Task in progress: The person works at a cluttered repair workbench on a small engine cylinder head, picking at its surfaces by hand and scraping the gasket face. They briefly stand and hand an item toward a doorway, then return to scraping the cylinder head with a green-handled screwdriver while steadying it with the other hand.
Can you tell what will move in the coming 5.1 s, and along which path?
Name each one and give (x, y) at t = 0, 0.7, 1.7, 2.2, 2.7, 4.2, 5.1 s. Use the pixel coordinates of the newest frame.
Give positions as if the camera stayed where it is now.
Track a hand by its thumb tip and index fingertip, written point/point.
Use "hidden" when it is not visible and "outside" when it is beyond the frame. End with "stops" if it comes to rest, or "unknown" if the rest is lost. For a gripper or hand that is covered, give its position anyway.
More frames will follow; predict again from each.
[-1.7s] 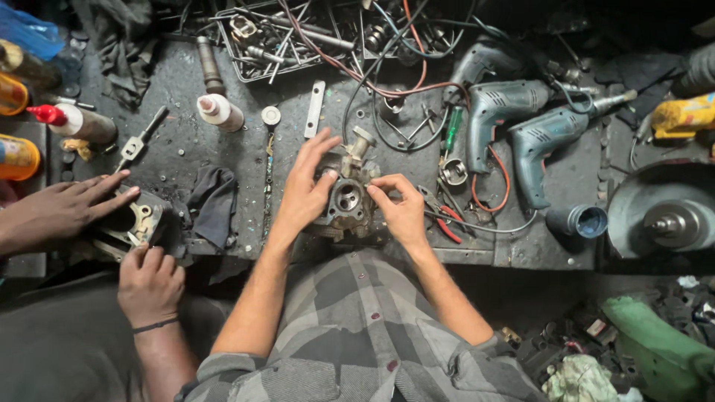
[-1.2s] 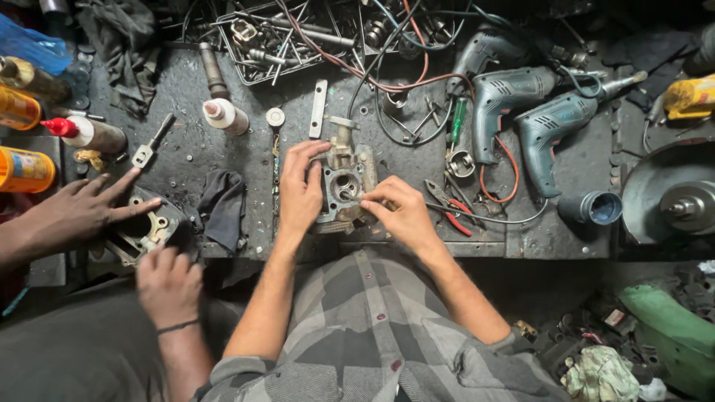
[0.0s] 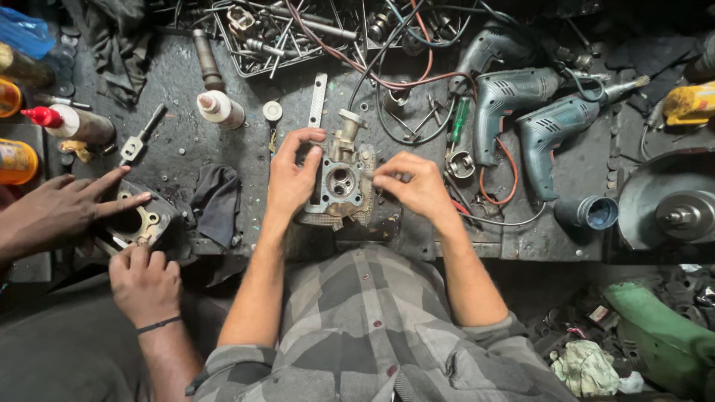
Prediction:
metal engine cylinder head: (341, 184) (337, 184) (336, 185) (345, 188) (356, 213) (349, 158) (354, 164)
thin yellow scraper blade: (378, 179) (365, 177) (369, 184) (361, 171) (378, 181) (387, 169) hidden
left hand: (317, 149)/(320, 138) (325, 145)/(323, 128) (330, 149)/(332, 132) (314, 161)/(311, 145) (352, 186)/(353, 160) (324, 139)/(310, 120) (333, 141)/(324, 119)
right hand: (376, 187)/(376, 178) (368, 188)/(366, 179) (370, 180)/(368, 169) (364, 171)/(366, 161) (381, 186)/(386, 180) (385, 163)/(389, 163) (370, 164)/(371, 158)

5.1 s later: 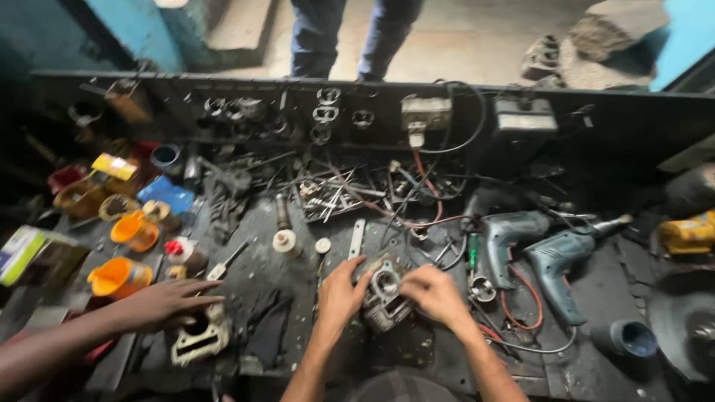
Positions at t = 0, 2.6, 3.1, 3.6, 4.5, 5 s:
metal engine cylinder head: (387, 294) hidden hidden hidden (402, 312) (399, 297)
right hand: (400, 295)/(401, 289) outside outside outside unknown

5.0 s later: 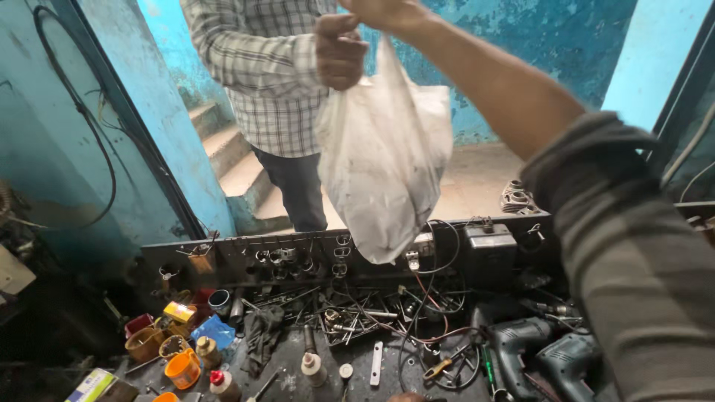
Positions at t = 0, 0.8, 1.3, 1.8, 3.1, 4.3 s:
metal engine cylinder head: outside outside outside outside (389, 397) (387, 377)
thin yellow scraper blade: (439, 366) (439, 366) (439, 366) (439, 366) outside outside
left hand: (443, 392)/(433, 379) (432, 399)/(420, 384) outside outside (375, 342)/(376, 350) (380, 381)/(366, 346)

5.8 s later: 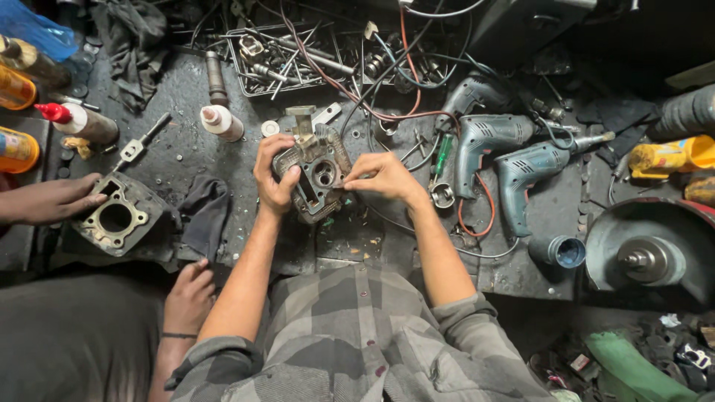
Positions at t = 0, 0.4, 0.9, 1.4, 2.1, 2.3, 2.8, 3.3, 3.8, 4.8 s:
metal engine cylinder head: (315, 173) (314, 176) (313, 178) (320, 177) (346, 211) (342, 206) (354, 203) (353, 204) (351, 204) (332, 203)
thin yellow scraper blade: (344, 183) (349, 164) (340, 165) (358, 181) (380, 199) (370, 218) (377, 205) (378, 212) (376, 205) (353, 201)
left hand: (300, 166)/(291, 139) (298, 168)/(290, 141) (296, 172)/(288, 145) (288, 192)/(273, 180) (322, 206)/(306, 205) (320, 200)/(298, 203) (340, 196)/(319, 196) (340, 200)/(320, 199) (337, 203)/(311, 188) (297, 187)/(299, 168)
right hand: (345, 176)/(344, 169) (345, 176)/(342, 167) (340, 163)/(335, 153) (371, 164)/(372, 152) (377, 204)/(378, 198) (370, 221)/(371, 215) (376, 219)/(377, 219) (375, 224)/(376, 223) (379, 207)/(380, 204) (361, 206)/(363, 200)

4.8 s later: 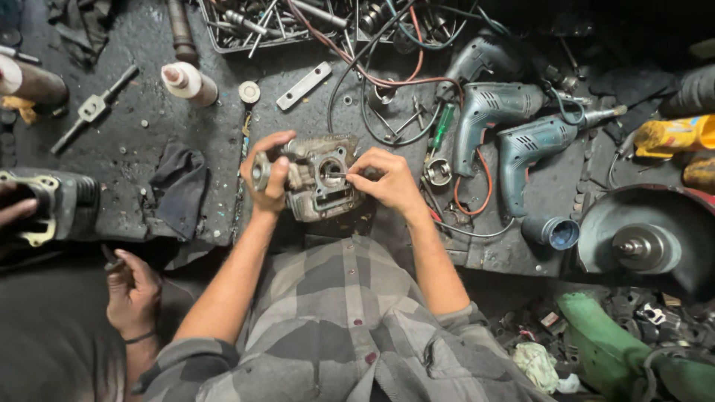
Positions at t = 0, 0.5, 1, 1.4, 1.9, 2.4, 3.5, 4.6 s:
thin yellow scraper blade: (343, 175) (357, 169) (351, 176) (354, 160) (356, 158) (363, 151) (354, 183) (378, 155)
right hand: (352, 181)/(354, 175) (357, 176)/(358, 169) (360, 168)/(359, 161) (359, 169)/(356, 161) (362, 161)/(360, 154) (366, 148)/(366, 141) (358, 179)/(357, 171) (381, 164)/(389, 150)

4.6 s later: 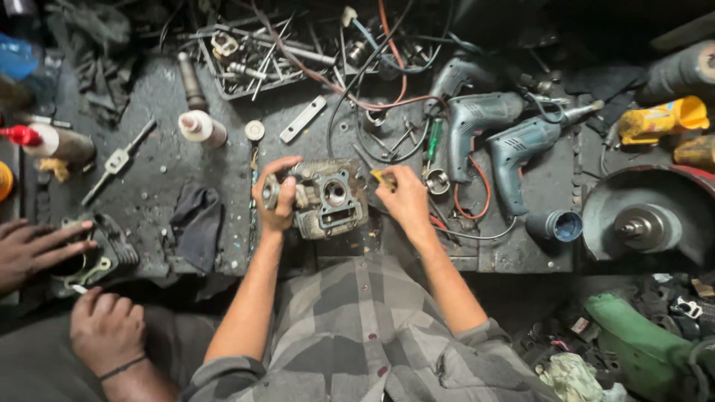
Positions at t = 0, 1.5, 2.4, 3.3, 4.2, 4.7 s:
metal engine cylinder head: (326, 199) (323, 199) (329, 205) (330, 213) stops
green-handled screwdriver: (432, 142) (396, 175) (421, 211) (381, 176) stops
thin yellow scraper blade: (377, 174) (338, 150) stops
left hand: (291, 180)/(292, 160) (291, 180)/(296, 156) (297, 193)/(298, 170) (298, 208)/(298, 183) (298, 202)/(299, 178) (295, 201)/(299, 179)
right hand: (381, 183)/(386, 169) (427, 168)/(392, 176) (465, 196)/(421, 205) (408, 140)/(417, 137) (263, 95)/(274, 84) (392, 173)/(397, 163)

